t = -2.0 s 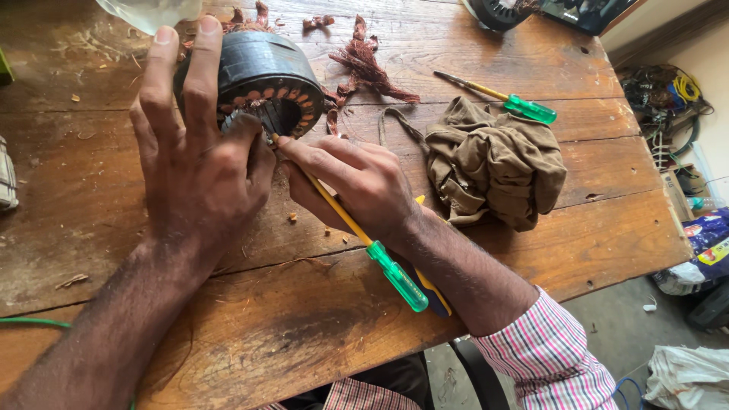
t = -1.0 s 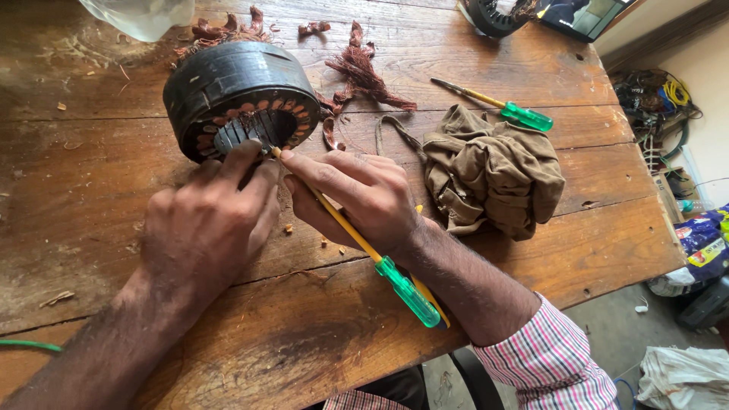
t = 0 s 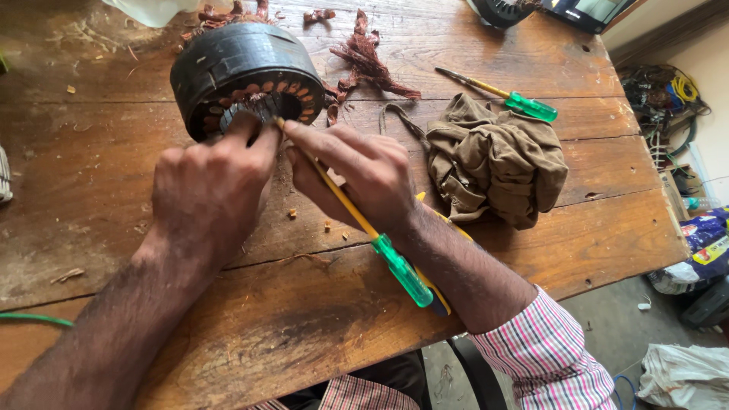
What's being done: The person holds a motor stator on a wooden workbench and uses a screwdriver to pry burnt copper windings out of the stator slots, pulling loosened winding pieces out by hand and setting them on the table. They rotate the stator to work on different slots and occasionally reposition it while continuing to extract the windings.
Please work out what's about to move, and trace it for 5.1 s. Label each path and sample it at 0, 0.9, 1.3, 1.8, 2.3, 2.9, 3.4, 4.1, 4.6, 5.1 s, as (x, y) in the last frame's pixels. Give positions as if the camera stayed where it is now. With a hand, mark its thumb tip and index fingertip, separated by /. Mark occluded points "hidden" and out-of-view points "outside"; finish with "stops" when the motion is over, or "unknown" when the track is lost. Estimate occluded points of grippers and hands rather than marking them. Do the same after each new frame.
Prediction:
black motor stator: (247, 83) (231, 71) (224, 73) (231, 69) (230, 64) (239, 70) (256, 87) (269, 86) (262, 84) (249, 84)
long green-handled screwdriver: (371, 232) (393, 209) (386, 208) (390, 210) (389, 209) (398, 213) (373, 222) (381, 204) (378, 200) (346, 220)
left hand: (243, 148)/(260, 121) (242, 184)/(244, 134) (244, 151)/(259, 100) (239, 163)/(248, 121) (243, 147)/(235, 125) (264, 128)/(273, 106) (269, 157)/(239, 65) (274, 153)/(248, 133) (279, 169)/(264, 134) (273, 174)/(241, 127)
right hand: (295, 153)/(289, 124) (315, 133)/(315, 106) (309, 129)/(309, 104) (312, 132)/(310, 106) (311, 133)/(308, 106) (317, 135)/(313, 112) (302, 176)/(290, 153) (311, 172)/(292, 150) (306, 169)/(287, 144) (288, 165)/(264, 136)

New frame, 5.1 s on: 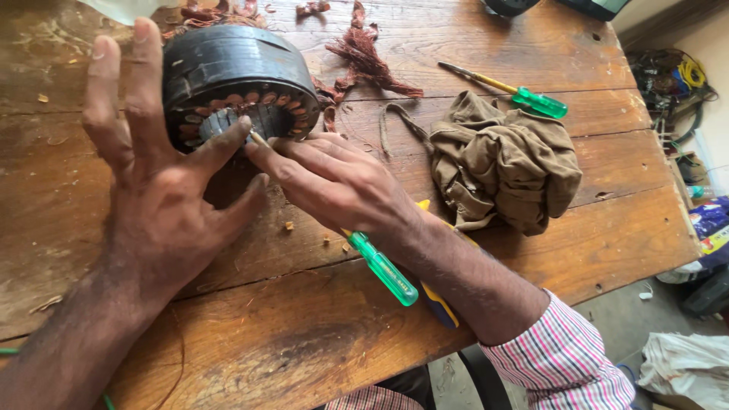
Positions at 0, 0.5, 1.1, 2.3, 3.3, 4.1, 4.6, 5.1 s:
black motor stator: (239, 88) (254, 89) (257, 90) (262, 88) (262, 88) (252, 85) (261, 105) (267, 104)
long green-handled screwdriver: (346, 232) (373, 243) (385, 229) (382, 226) (381, 217) (406, 237) (410, 188) (364, 183)
left hand: (268, 183)/(232, 133) (277, 171)/(266, 108) (278, 169)/(265, 110) (270, 155)/(272, 102) (271, 157)/(259, 116) (254, 160)/(247, 112) (249, 173)/(238, 157) (299, 178)/(257, 83)
right hand: (283, 175)/(256, 146) (307, 196)/(282, 176) (308, 186)/(289, 174) (310, 147)/(289, 132) (302, 184)/(282, 174) (330, 162)/(312, 143) (344, 115)/(350, 80) (286, 151)/(317, 47)

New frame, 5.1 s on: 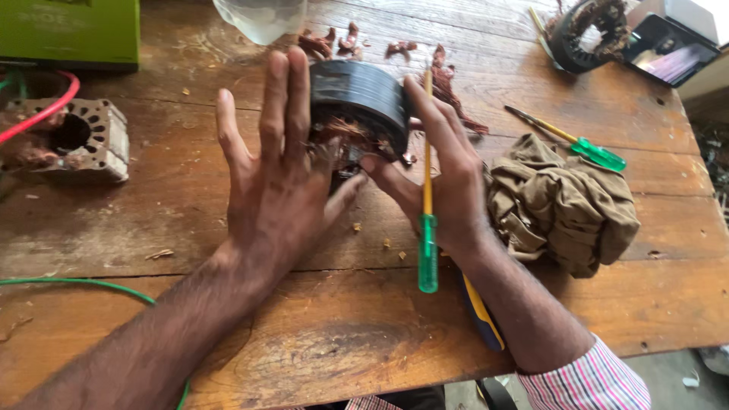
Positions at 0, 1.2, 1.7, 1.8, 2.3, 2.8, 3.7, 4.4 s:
black motor stator: (357, 116) (352, 114) (362, 117) (364, 115) (332, 103) (348, 109) (357, 113) (337, 106)
long green-handled screwdriver: (428, 196) (421, 199) (427, 194) (427, 194) (400, 194) (414, 192) (453, 309) (429, 260)
burnt copper winding bundle: hidden (342, 170) (342, 177) (349, 173) (308, 156) (322, 177) (316, 177) (312, 163)
left hand: (366, 184)/(352, 98) (324, 145)/(318, 137) (354, 183)/(342, 165) (362, 174)/(338, 157) (329, 161)/(314, 137) (336, 186)/(338, 154) (339, 181)/(327, 149) (345, 172)/(328, 151)
right hand: (363, 158)/(412, 75) (366, 159)/(410, 84) (381, 150)/(419, 79) (383, 148)/(419, 77) (360, 152)/(393, 87) (372, 155)/(409, 89) (401, 220)/(390, 212) (377, 216)/(358, 192)

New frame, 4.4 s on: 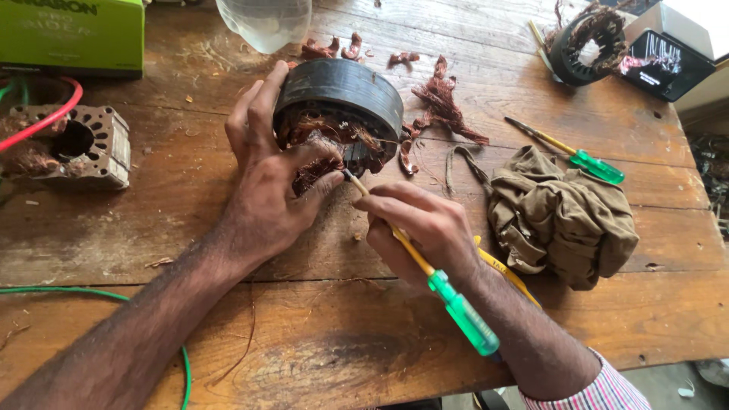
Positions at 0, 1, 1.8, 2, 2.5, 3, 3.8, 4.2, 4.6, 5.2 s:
black motor stator: (339, 115) (359, 120) (350, 116) (351, 116) (341, 116) (351, 117) (338, 115) (330, 112) (331, 111) (342, 131)
long green-handled screwdriver: (429, 271) (405, 260) (382, 246) (386, 246) (394, 235) (377, 228) (376, 224) (411, 251) (414, 262) (464, 294)
burnt copper winding bundle: (313, 171) (332, 180) (320, 182) (321, 178) (315, 177) (322, 181) (311, 174) (306, 160) stops
left hand: (346, 181)/(329, 160) (347, 188)/(339, 149) (334, 181)/(342, 150) (342, 170)/(335, 140) (342, 174)/(330, 151) (343, 186)/(335, 155) (339, 179)/(327, 151) (333, 170)/(314, 160) (355, 170)/(315, 144) (340, 159)/(319, 140)
right hand: (378, 226)/(359, 202) (373, 209)/(355, 178) (369, 199)/(345, 161) (363, 198)/(349, 160) (370, 211)/(358, 178) (360, 191)/(369, 189) (355, 189)/(370, 199) (386, 199)/(395, 211) (388, 210)/(393, 216) (430, 262)/(422, 235)

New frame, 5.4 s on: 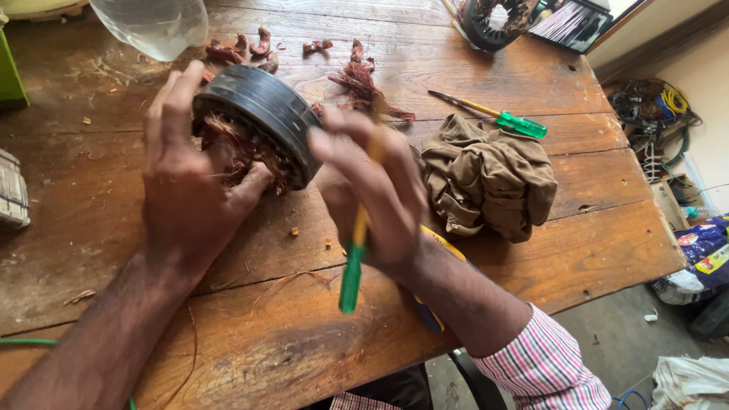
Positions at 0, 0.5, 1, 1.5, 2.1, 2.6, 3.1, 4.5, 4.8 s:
black motor stator: (256, 126) (254, 122) (254, 123) (253, 123) (266, 129) (272, 122) (272, 121) (260, 123) (258, 124)
long green-handled screwdriver: (362, 216) (325, 189) (324, 192) (326, 193) hidden hidden hidden (332, 180) (333, 179)
burnt copper winding bundle: (231, 165) (229, 151) (225, 168) (230, 168) (244, 166) (253, 157) (248, 157) (231, 164) (214, 166)
left hand: (263, 167)/(224, 147) (242, 121)/(226, 111) (252, 166)/(189, 82) (247, 169)/(191, 71) (263, 171)/(236, 110) (266, 156)/(249, 126) (272, 146)/(240, 145) (261, 169)/(252, 148) (266, 207)/(245, 148)
right hand: (323, 184)/(329, 141) (280, 165)/(303, 96) (279, 174)/(307, 108) (282, 177)/(311, 111) outside unknown

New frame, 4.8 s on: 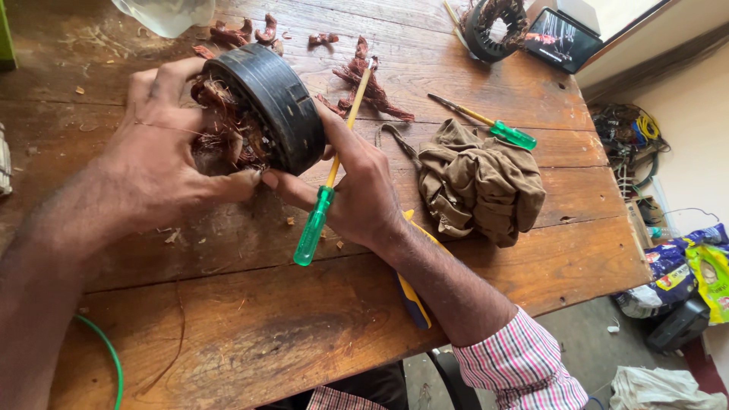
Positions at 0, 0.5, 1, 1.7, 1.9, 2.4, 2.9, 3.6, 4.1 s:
black motor stator: (261, 109) (262, 109) (269, 116) (286, 129) (287, 128) (305, 110) stops
long green-handled screwdriver: (333, 171) (332, 170) (330, 173) (340, 169) (342, 170) (353, 155) stops
burnt copper winding bundle: (211, 148) (216, 137) (205, 151) (216, 113) (220, 102) (229, 72) stops
left hand: (261, 194)/(243, 133) (227, 219)/(169, 187) (244, 164)/(211, 162) (261, 174)/(237, 147) (270, 163)/(239, 147) (215, 112)/(190, 142) (229, 117)/(191, 82) (249, 127)/(228, 119) (237, 131)/(217, 149)
right hand: (271, 182)/(305, 97) (263, 187)/(312, 89) (265, 182)/(319, 85) (280, 182)/(328, 89) (284, 183)/(331, 96) (292, 156)/(340, 79) stops

